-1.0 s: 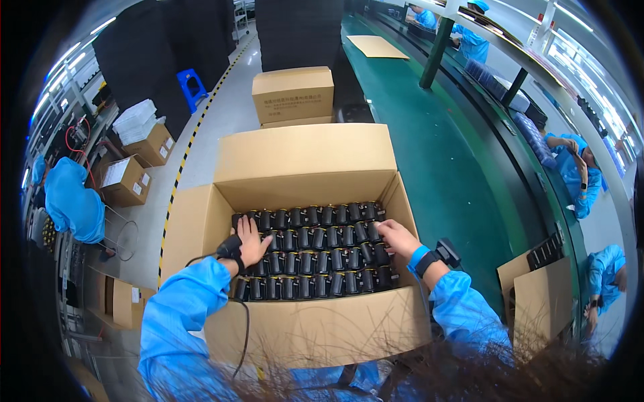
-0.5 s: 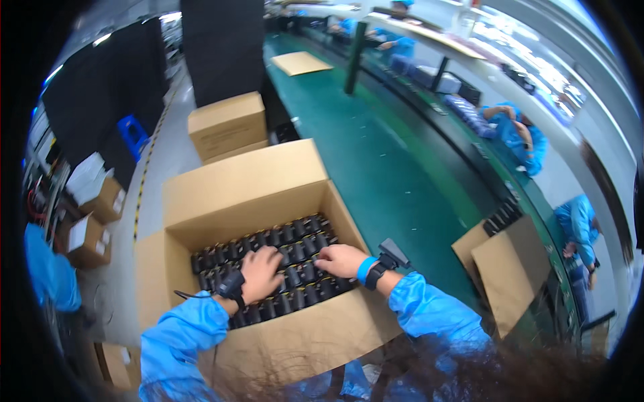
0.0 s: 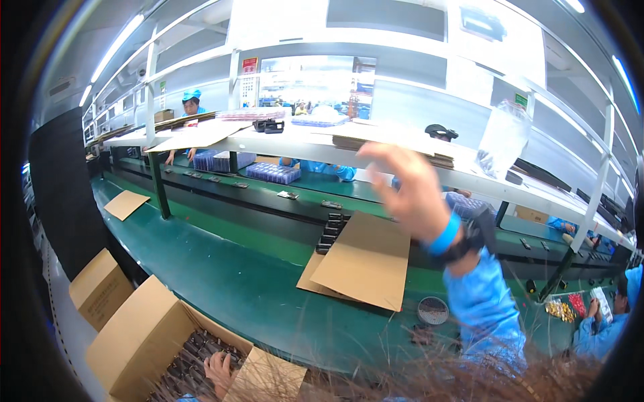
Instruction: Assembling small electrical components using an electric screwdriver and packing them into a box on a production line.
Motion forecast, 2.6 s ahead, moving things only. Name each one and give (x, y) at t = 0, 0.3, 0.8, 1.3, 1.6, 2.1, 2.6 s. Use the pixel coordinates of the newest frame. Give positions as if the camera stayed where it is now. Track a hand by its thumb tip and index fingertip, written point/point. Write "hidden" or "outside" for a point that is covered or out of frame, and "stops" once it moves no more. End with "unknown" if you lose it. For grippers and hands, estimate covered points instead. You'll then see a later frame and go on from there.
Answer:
flat brown cardboard sheet: (392, 139) (392, 134) (253, 299) (236, 331) (232, 333) (224, 314) (228, 309)
white printed paper sheet: hidden hidden (244, 116) (233, 264) (227, 258) (239, 243) (242, 246)
left hand: (237, 370)/(228, 354) (227, 334)/(214, 315) (219, 389)/(225, 369) (193, 374)/(200, 363) (192, 381)/(192, 369) (159, 315)/(138, 300) (228, 268)/(212, 258)
right hand: (369, 179)/(367, 164) (433, 157)/(425, 147) (356, 400)/(334, 397) (321, 375)/(310, 365) (279, 312)/(273, 295) (273, 327)/(265, 307) (277, 334)/(267, 315)

